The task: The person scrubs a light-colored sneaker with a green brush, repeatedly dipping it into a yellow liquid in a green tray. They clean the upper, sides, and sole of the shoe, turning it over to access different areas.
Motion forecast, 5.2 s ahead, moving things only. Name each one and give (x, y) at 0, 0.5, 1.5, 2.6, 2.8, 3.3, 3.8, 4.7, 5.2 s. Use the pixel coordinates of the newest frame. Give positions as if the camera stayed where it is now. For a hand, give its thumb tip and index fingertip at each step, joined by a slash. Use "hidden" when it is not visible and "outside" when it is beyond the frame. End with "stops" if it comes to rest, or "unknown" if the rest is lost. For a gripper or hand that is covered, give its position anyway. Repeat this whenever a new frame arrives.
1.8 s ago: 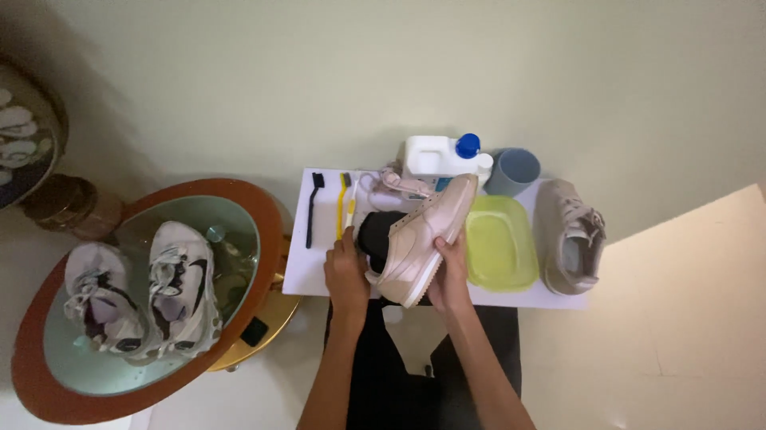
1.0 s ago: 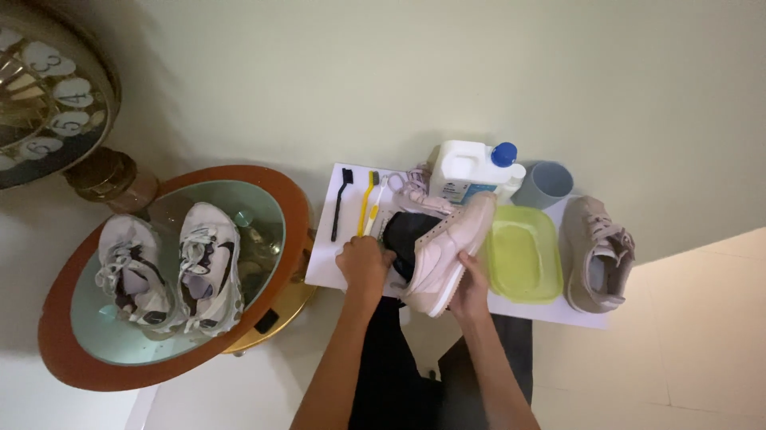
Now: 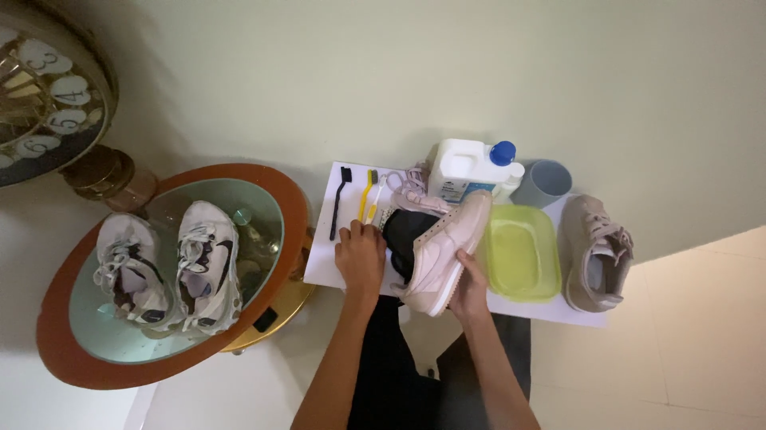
pale pink unlaced sneaker: (446, 253) (448, 252) (570, 264) (592, 268) (593, 270) (580, 264) (595, 265) (597, 262) (491, 243)
green scrubbing brush: (383, 223) (378, 239) (486, 226) (521, 251) (508, 236) (504, 239) (507, 230) (500, 241) (428, 217)
left hand: (378, 235)/(373, 239) (367, 264)/(361, 255) (461, 234)/(469, 250) (517, 256)/(512, 252) (502, 241)/(498, 237) (503, 232)/(491, 237) (494, 227)/(489, 237) (485, 235)/(485, 249) (415, 221)/(418, 241)
right hand: (458, 242)/(451, 232) (460, 242)/(451, 232) (598, 247)/(581, 244) (616, 261)/(611, 246) (618, 255)/(614, 245) (606, 252)/(608, 241) (635, 246)/(599, 242) (637, 246)/(610, 246) (523, 231)/(497, 229)

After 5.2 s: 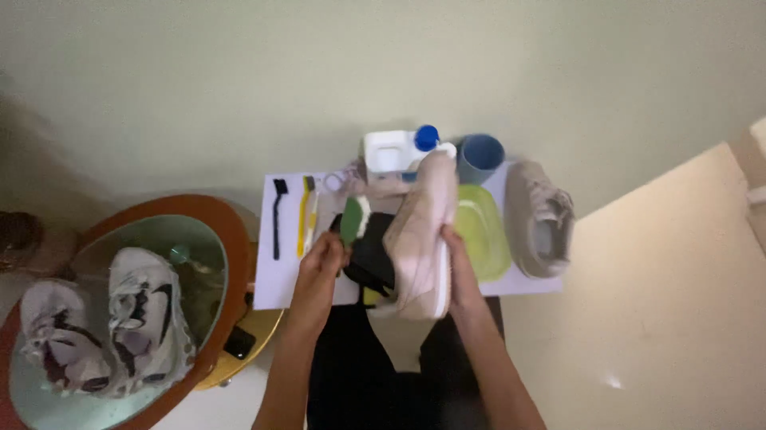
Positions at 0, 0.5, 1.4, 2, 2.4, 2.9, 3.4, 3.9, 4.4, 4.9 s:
pale pink unlaced sneaker: (421, 239) (391, 263) (384, 268) (385, 267) (389, 267) stops
green scrubbing brush: (348, 229) (345, 252) (371, 251) (329, 202) (330, 195) (334, 198) (363, 227) (376, 243) (377, 237) (341, 193)
left hand: (334, 237)/(344, 255) (329, 253)/(340, 270) (375, 227)/(364, 233) (316, 177)/(307, 205) (325, 170)/(322, 191) (329, 176)/(324, 193) (360, 207)/(349, 214) (393, 240)/(367, 233) (391, 244)/(368, 226) (355, 197)/(322, 191)
right hand: (445, 223)/(429, 221) (396, 247)/(392, 231) (396, 261)/(384, 218) (398, 263)/(390, 220) (400, 262)/(392, 221) (406, 259)/(402, 227) (402, 268)/(397, 227) (400, 260)/(397, 222) stops

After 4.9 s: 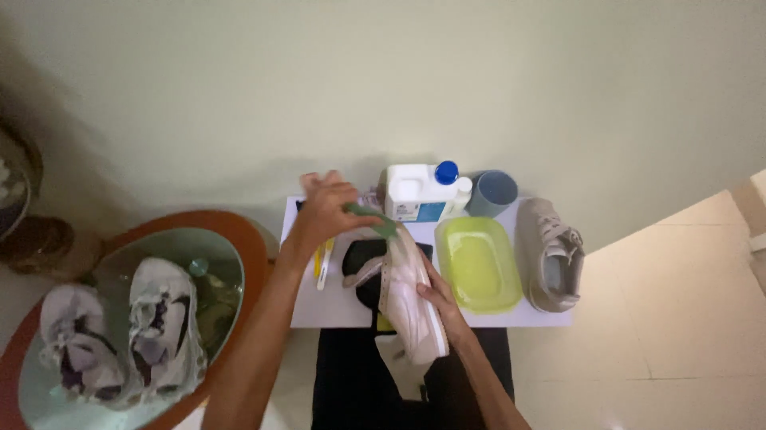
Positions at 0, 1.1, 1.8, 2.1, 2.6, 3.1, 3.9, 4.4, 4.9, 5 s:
green scrubbing brush: (370, 217) (406, 274) (367, 219) (396, 252) (383, 244) (392, 252) (403, 285) (385, 250) (385, 257) (405, 311)
left hand: (383, 222)/(351, 214) (424, 286)/(392, 263) (378, 224)/(343, 214) (407, 261)/(384, 238) (400, 247)/(370, 230) (411, 240)/(377, 237) (406, 270)/(382, 272) (392, 240)/(354, 253) (385, 244)/(358, 256) (420, 283)/(381, 301)
right hand: (418, 288)/(417, 253) (420, 291)/(413, 254) (420, 291)/(417, 251) (418, 288)/(419, 250) (415, 285)/(419, 248) (430, 266)/(426, 244) (427, 267)/(425, 244) stops

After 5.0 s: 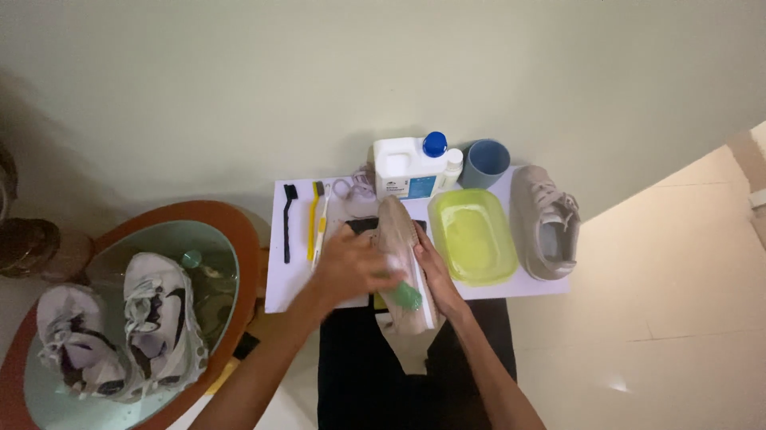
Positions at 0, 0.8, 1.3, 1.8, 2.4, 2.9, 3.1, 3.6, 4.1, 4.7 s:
green scrubbing brush: (396, 288) (390, 257) (397, 280) (382, 249) (395, 278) (389, 252) (388, 256) (369, 236) (377, 275) (365, 217)
left hand: (410, 259)/(371, 280) (380, 247)/(362, 261) (398, 263)/(370, 276) (363, 235)/(352, 256) (399, 264)/(375, 270) (370, 238)/(359, 260) (371, 237)/(362, 262) (356, 226)/(345, 251) (375, 250)/(363, 256) (343, 206)/(335, 236)

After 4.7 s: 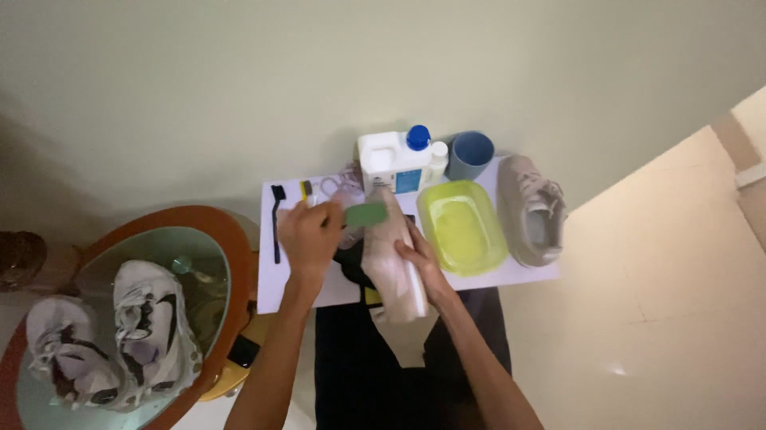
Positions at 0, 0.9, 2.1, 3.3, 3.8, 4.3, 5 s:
pale pink unlaced sneaker: (393, 254) (549, 282) (553, 253) (443, 241) (430, 243) (430, 239) (433, 235)
green scrubbing brush: (352, 216) (450, 226) (449, 232) (392, 244) (392, 251) (372, 246) (373, 233)
left hand: (329, 205)/(322, 236) (445, 233)/(445, 218) (443, 232)/(440, 230) (372, 215)/(360, 248) (375, 222)/(356, 256) (345, 223)/(341, 262) (350, 219)/(348, 257)
right hand: (392, 239)/(400, 214) (546, 257)/(551, 233) (574, 227)/(543, 224) (447, 214)/(445, 204) (432, 220)/(430, 207) (435, 213)/(431, 204) (435, 208)/(437, 205)

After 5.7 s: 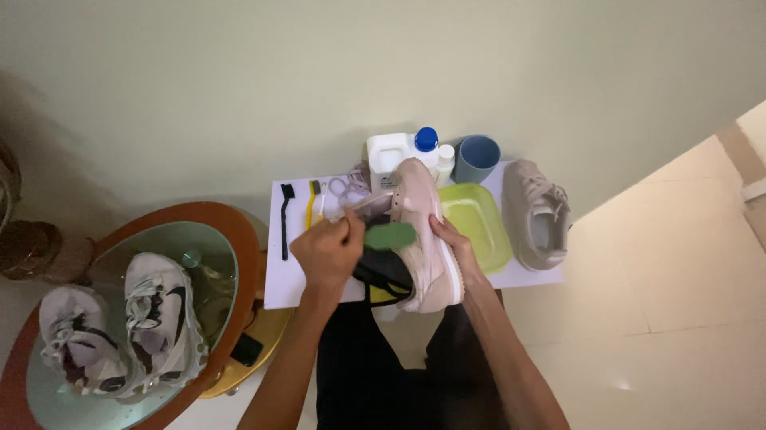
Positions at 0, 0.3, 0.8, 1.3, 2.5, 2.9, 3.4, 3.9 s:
pale pink unlaced sneaker: (425, 236) (425, 237) (424, 237) (421, 240) (420, 247) (422, 247) (429, 243) (433, 250)
green scrubbing brush: (373, 238) (377, 240) (394, 265) (381, 241) (396, 255) (387, 247) (400, 282) (378, 228)
left hand: (347, 214)/(345, 249) (347, 217)/(348, 253) (374, 238)/(365, 274) (354, 218)/(352, 253) (379, 229)/(368, 260) (371, 225)/(353, 250) (395, 255)/(371, 278) (350, 214)/(352, 250)
right hand: (424, 209)/(425, 209) (426, 209)/(428, 209) (424, 209)/(427, 205) (427, 218)/(429, 212) (425, 225)/(423, 204) (425, 226)/(421, 204) (432, 220)/(428, 209) (434, 224)/(435, 213)

